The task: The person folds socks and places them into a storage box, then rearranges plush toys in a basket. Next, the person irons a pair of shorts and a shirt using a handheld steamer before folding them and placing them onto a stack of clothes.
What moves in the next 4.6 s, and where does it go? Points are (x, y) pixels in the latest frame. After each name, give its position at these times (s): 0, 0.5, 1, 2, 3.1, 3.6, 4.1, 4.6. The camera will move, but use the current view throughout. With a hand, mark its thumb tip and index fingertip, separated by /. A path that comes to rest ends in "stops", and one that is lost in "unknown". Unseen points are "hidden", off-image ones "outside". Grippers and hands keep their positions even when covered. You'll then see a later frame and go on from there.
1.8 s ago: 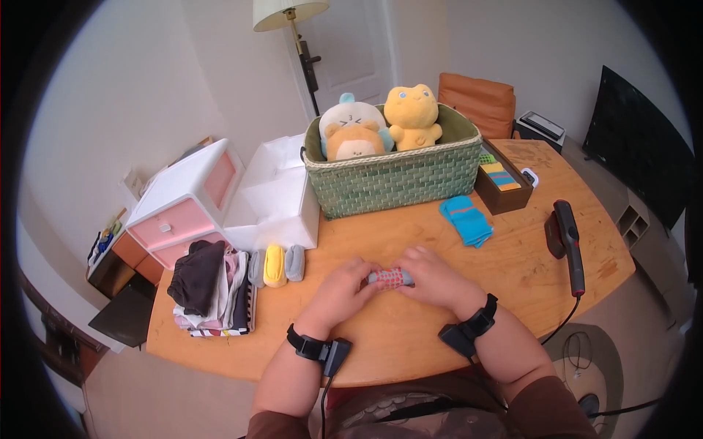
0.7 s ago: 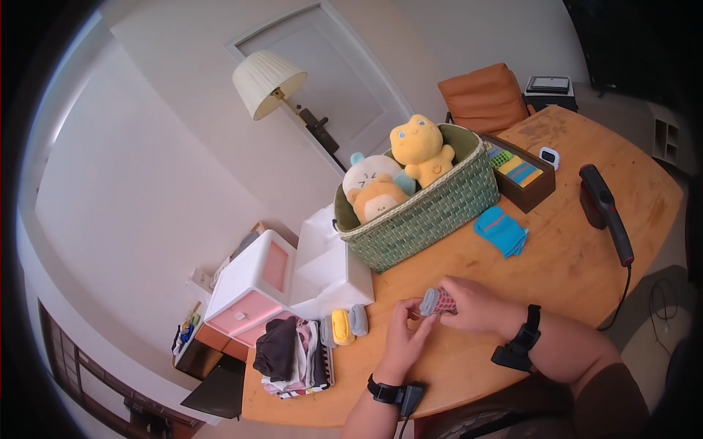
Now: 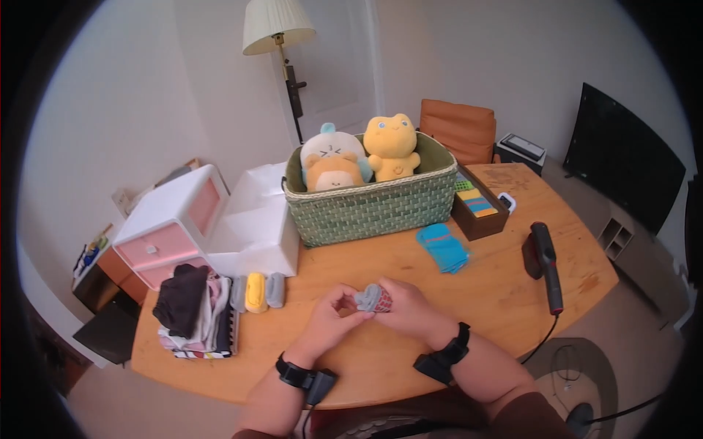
grey socks with red grip dots: (373, 299) (373, 299) (372, 295) (372, 290) (364, 290) (359, 289) (363, 290) (368, 288)
left hand: (369, 315)/(361, 298) (369, 315)/(370, 302) (356, 300)/(359, 298) (357, 301)/(358, 275) (357, 308)/(342, 267) (356, 306)/(342, 263) (359, 310)/(348, 267) (362, 311)/(350, 268)
right hand: (366, 315)/(377, 296) (366, 312)/(375, 293) (360, 314)/(364, 296) (366, 291)/(369, 273) (377, 285)/(363, 279) (370, 297)/(359, 278) (367, 301)/(359, 283) (368, 293)/(365, 276)

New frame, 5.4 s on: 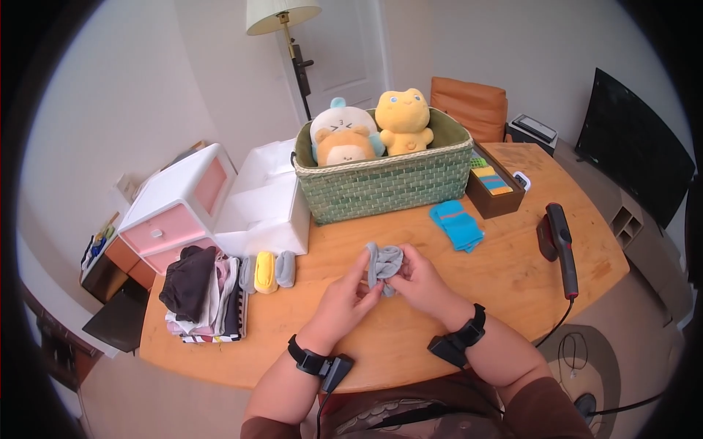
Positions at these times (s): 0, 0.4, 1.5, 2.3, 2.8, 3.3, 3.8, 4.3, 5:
grey socks with red grip dots: (384, 266) (387, 269) (388, 272) (391, 271) (383, 278) (382, 284) (379, 285) (377, 287) (379, 276)
left hand: (380, 289)/(367, 249) (377, 292)/(370, 249) (381, 294)/(379, 252) (387, 292)/(388, 256) (397, 306)/(385, 258) (396, 315)/(383, 258) (393, 310)/(382, 261) (393, 306)/(386, 264) (383, 295)/(370, 253)
right hand: (384, 275)/(383, 255) (380, 271)/(380, 258) (386, 261)/(387, 260) (386, 267)/(391, 265) (382, 279)/(377, 269) (379, 284)/(371, 277) (378, 287)/(367, 278) (376, 288)/(364, 280) (381, 277)/(379, 265)

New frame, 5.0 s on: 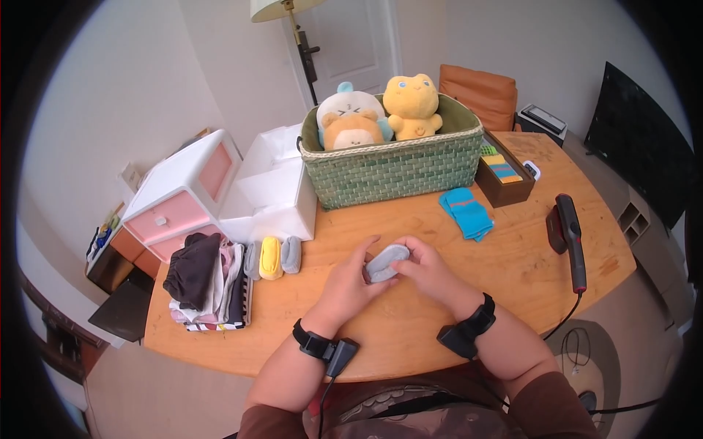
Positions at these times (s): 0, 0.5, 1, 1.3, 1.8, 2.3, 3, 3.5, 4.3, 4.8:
grey socks with red grip dots: (387, 263) (394, 251) (394, 255) (390, 257) (390, 259) (390, 263) (391, 262) stops
left hand: (390, 283)/(378, 239) (378, 263)/(369, 242) (374, 261)/(370, 254) (369, 258)/(365, 255) (373, 261)/(369, 258) (371, 264)/(367, 261) (373, 268)/(370, 265) (378, 271)/(375, 268) stops
right hand: (388, 264)/(386, 251) (413, 246)/(402, 231) (411, 253)/(399, 237) (405, 258)/(395, 241) (406, 259)/(396, 244) (403, 265)/(392, 250) (403, 265)/(393, 250) (407, 268)/(396, 251) (406, 271)/(393, 254) (407, 272)/(392, 255)

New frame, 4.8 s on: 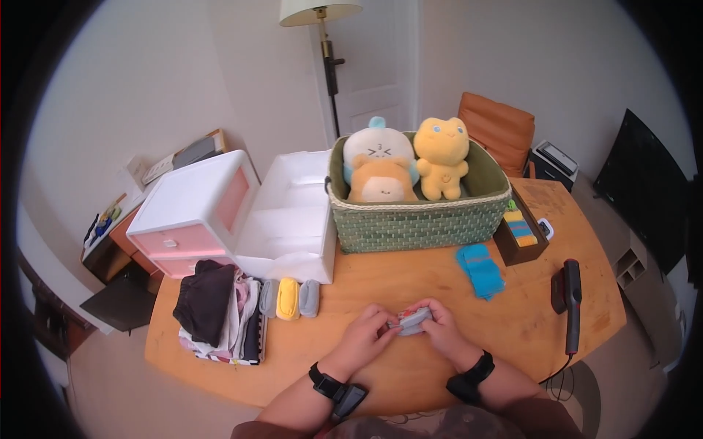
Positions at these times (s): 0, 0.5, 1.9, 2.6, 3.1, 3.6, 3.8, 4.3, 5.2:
left hand: (397, 331)/(394, 324) (398, 330)/(396, 322) (398, 325)/(401, 309) (388, 323)/(394, 301) (388, 322)/(391, 304) (387, 322)/(390, 308) (386, 324)/(389, 312) (385, 323)/(388, 315) (391, 328)/(392, 305)
right hand: (421, 327)/(410, 310) (424, 323)/(413, 309) (419, 328)/(415, 319) (412, 322)/(414, 296) (411, 323)/(412, 301) (410, 326)/(409, 307) (408, 328)/(409, 310) (408, 332)/(407, 315) (417, 321)/(409, 304)

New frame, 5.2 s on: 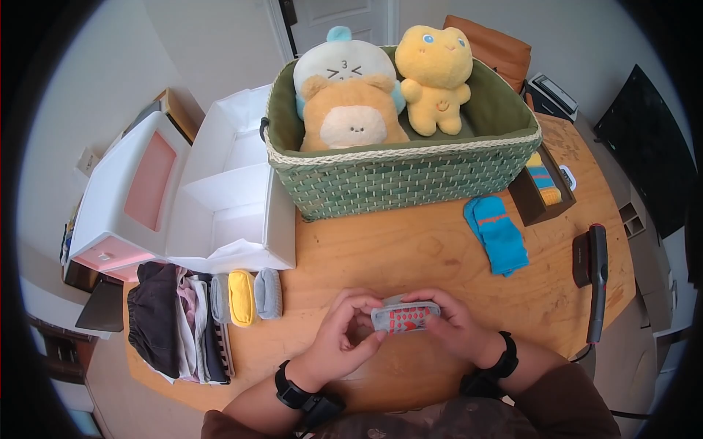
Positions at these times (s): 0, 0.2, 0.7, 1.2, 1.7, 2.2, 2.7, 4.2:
left hand: (382, 334)/(381, 304) (381, 329)/(378, 304) (377, 327)/(377, 313) (375, 328)/(379, 312) (388, 337)/(390, 311) (384, 336)/(385, 320) (380, 333)/(379, 313) (389, 335)/(386, 309)
right hand: (417, 325)/(404, 298) (419, 320)/(404, 299) (417, 324)/(403, 302) (413, 325)/(400, 310) (417, 323)/(400, 312) (417, 322)/(398, 312) (406, 333)/(401, 294) (414, 322)/(403, 300)

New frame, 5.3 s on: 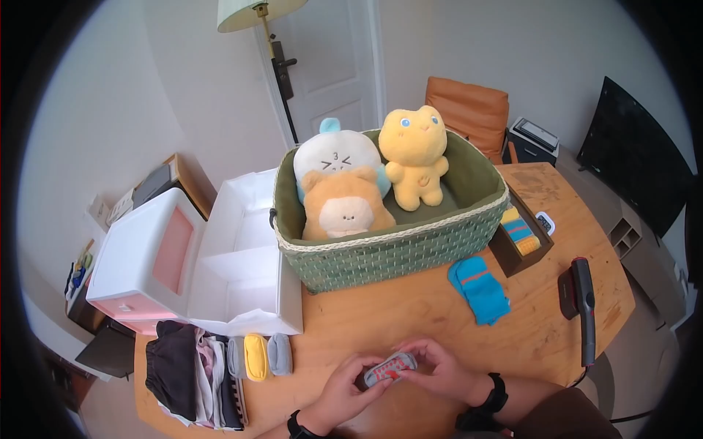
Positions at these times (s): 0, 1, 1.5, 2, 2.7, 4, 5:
grey socks with red grip dots: (390, 370) (390, 371) (390, 370) (362, 359) (302, 355) (307, 367) (307, 367)
blue sock with orange stripe: (481, 290) (481, 290) (481, 290) (481, 290) (479, 290) (431, 345) (435, 333)
blue sock with orange stripe: (471, 293) (471, 293) (471, 293) (471, 293) (470, 293) (408, 361) (409, 383)
left hand: (390, 382)/(384, 362) (386, 384)/(383, 366) (389, 383)/(385, 364) (369, 374)/(366, 358) (303, 352)/(289, 348) (389, 347)/(381, 341) (385, 361)/(386, 357)
right hand: (402, 377)/(401, 351) (400, 376)/(398, 354) (401, 374)/(398, 354) (400, 358)/(402, 336) (495, 286)/(503, 272) (431, 338)/(431, 331) (451, 314)/(432, 309)

